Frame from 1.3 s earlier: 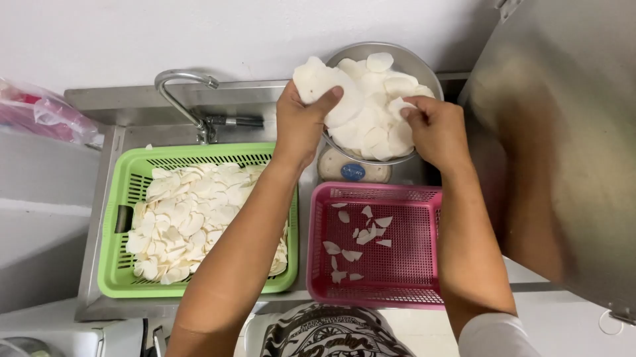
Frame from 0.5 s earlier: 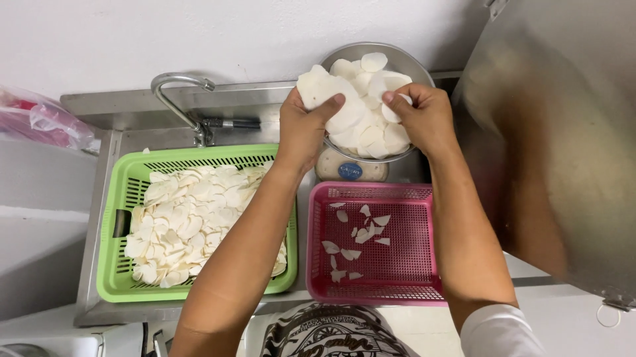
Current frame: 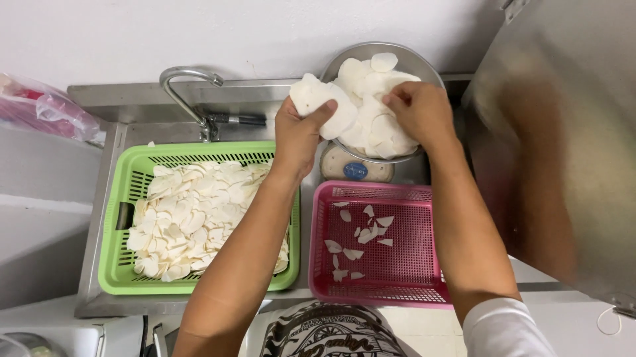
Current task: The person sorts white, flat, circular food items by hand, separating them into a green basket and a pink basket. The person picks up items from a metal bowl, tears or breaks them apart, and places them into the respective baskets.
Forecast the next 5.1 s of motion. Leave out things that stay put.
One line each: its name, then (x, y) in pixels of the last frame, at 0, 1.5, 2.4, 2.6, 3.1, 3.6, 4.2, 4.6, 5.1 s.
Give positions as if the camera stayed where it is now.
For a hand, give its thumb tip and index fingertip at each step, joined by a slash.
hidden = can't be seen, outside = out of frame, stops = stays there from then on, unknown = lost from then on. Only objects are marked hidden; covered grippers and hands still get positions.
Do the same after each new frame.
bunch of white slices: (321, 103) (341, 79) (357, 88) (366, 99) (371, 108) (374, 104) (390, 109) hidden hidden
small white slice fragment: hidden hidden hidden hidden (403, 97) (325, 255) stops
left hand: (338, 99)/(321, 90) (349, 83)/(349, 70) (369, 98)/(363, 90) (365, 89)/(368, 91) (375, 101)/(376, 96) (377, 99)/(380, 109) (389, 116)/(373, 107) (352, 93)/(335, 56) (281, 200)/(282, 191)
right hand: (388, 100)/(389, 97) (393, 83)/(395, 88) (367, 109)/(377, 91) (379, 109)/(388, 95) (407, 102)/(406, 96) (394, 220)/(399, 195) (395, 109)/(408, 90) (405, 79)/(418, 65) (380, 143)/(373, 132)

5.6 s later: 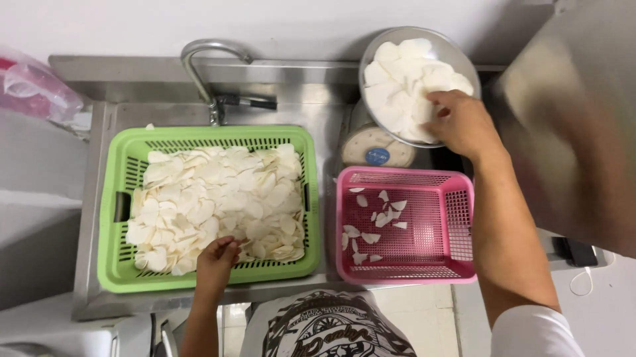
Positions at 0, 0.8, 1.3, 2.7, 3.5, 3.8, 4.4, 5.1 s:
bunch of white slices: hidden hidden (270, 185) (424, 91) (444, 62) (440, 62) (433, 73) (400, 70)
left hand: (234, 243)/(236, 240) (234, 228)/(233, 223) (218, 242)/(219, 238) (437, 53)/(429, 73) (443, 47)/(426, 62) (447, 70)/(433, 50) (436, 56)/(434, 55) (397, 62)/(396, 53)
right hand: (427, 128)/(428, 96) (270, 197)/(282, 179) (262, 183)/(278, 168) (433, 77)/(443, 52) (446, 62)/(469, 49) (470, 40)/(468, 56) (465, 41)/(456, 62) (430, 147)/(431, 155)

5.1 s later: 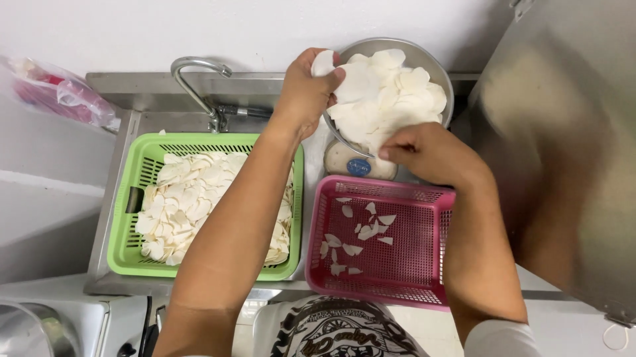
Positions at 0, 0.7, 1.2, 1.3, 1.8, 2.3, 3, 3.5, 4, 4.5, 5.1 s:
bunch of white slices: (345, 77) (377, 88) (375, 77) (372, 76) (382, 84) (373, 95) (378, 103) (361, 81) (368, 93) hidden hidden
broken white slice piece: hidden hidden hidden (412, 84) (396, 191) (356, 249) stops
left hand: (342, 69)/(338, 61) (389, 83)/(387, 76) (372, 66)/(373, 67) (371, 72)/(368, 70) (389, 72)/(387, 79) (381, 99)/(390, 94) (385, 105)/(390, 103) (360, 90)/(371, 72) (360, 96)/(372, 83) (380, 94)/(364, 64) (380, 95)/(363, 74)
right hand: (381, 155)/(386, 164) (393, 88)/(402, 113) (411, 77)/(417, 106) (409, 80)/(420, 95) (379, 160)/(375, 162) (414, 91)/(418, 88) (427, 93)/(431, 92) (394, 145)/(404, 131) (387, 152)/(396, 146) (394, 143)/(388, 137) (410, 112)/(410, 100)

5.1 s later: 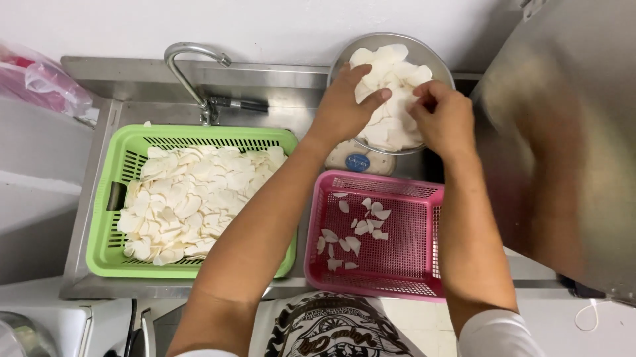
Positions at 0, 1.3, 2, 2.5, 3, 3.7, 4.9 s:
bunch of white slices: hidden (245, 165) (225, 192) (284, 135) (368, 66) (362, 49) (379, 67)
left hand: (390, 89)/(370, 68) (171, 265)/(175, 260) (189, 239)/(191, 235) (272, 138)/(279, 129) (367, 72)/(361, 62) (366, 49)/(364, 24) (394, 82)/(377, 55)
right hand: (414, 108)/(415, 96) (230, 168)/(257, 161) (218, 199)/(220, 185) (276, 144)/(278, 113) (426, 77)/(460, 33) (342, 94)/(367, 112) (424, 133)/(420, 136)

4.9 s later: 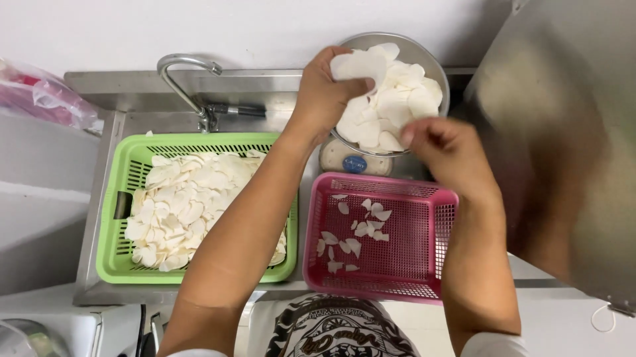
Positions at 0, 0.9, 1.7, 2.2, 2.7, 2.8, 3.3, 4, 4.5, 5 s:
bunch of white slices: (359, 70) (361, 86) (384, 100) (407, 112) (381, 108) (381, 103) (411, 92) hidden hidden hidden
jagged white slice fragment: (407, 137) (380, 254) stops
narrow white slice fragment: hidden hidden hidden hidden hidden (379, 135) (363, 270) stops
broken white slice piece: hidden hidden hidden hidden hidden hidden hidden hidden (411, 129) (431, 181)
left hand: (374, 85)/(356, 58) (367, 79)/(369, 66) (397, 97)/(380, 108) (395, 110)/(394, 100) (386, 100)/(391, 72) (386, 96)/(388, 68) (409, 90)/(394, 89) (320, 125)/(326, 115) (233, 224)/(235, 217) (211, 241)/(217, 235)
right hand: (408, 135)/(404, 139) (415, 74)/(423, 71) (394, 81)/(394, 85) (393, 110)/(404, 96) (380, 119)/(398, 97) (388, 130)/(397, 114) (401, 103)/(412, 103) (375, 127)/(374, 120) (407, 127)/(406, 127) (389, 172)/(385, 169)

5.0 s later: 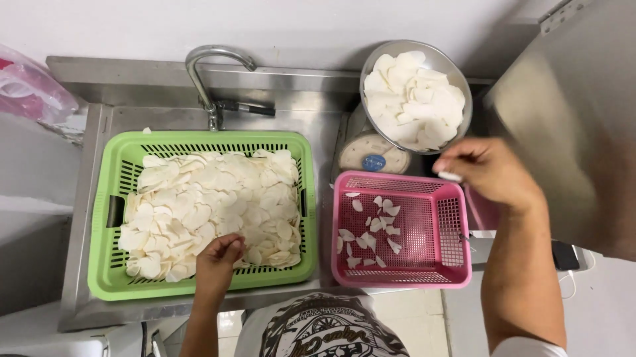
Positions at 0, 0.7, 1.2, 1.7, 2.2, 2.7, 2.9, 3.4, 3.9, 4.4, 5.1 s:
bunch of white slices: hidden hidden (272, 198) (265, 195) (273, 222) (402, 96) (401, 78) (409, 68) (394, 70) (389, 75) (391, 87)
broken white slice piece: (450, 177) (364, 216) (363, 222) stops
left hand: (238, 243)/(242, 237) (216, 252)/(216, 246) (235, 272)/(233, 267) (219, 273)/(222, 268) (271, 211)/(274, 209) (401, 89)/(400, 84) (413, 80)/(399, 63) (434, 69)/(404, 49) (410, 71)/(391, 57) (404, 76)/(388, 63) (405, 93)/(393, 70)
right hand: (438, 167)/(434, 164) (349, 211)/(345, 204) (270, 203)/(284, 185) (258, 201)/(260, 190) (272, 224)/(268, 203) (426, 97)/(439, 84) (467, 69)/(470, 64) (456, 73)/(466, 57) (458, 86)/(444, 74) (457, 113)/(451, 107) (454, 125)/(453, 130)

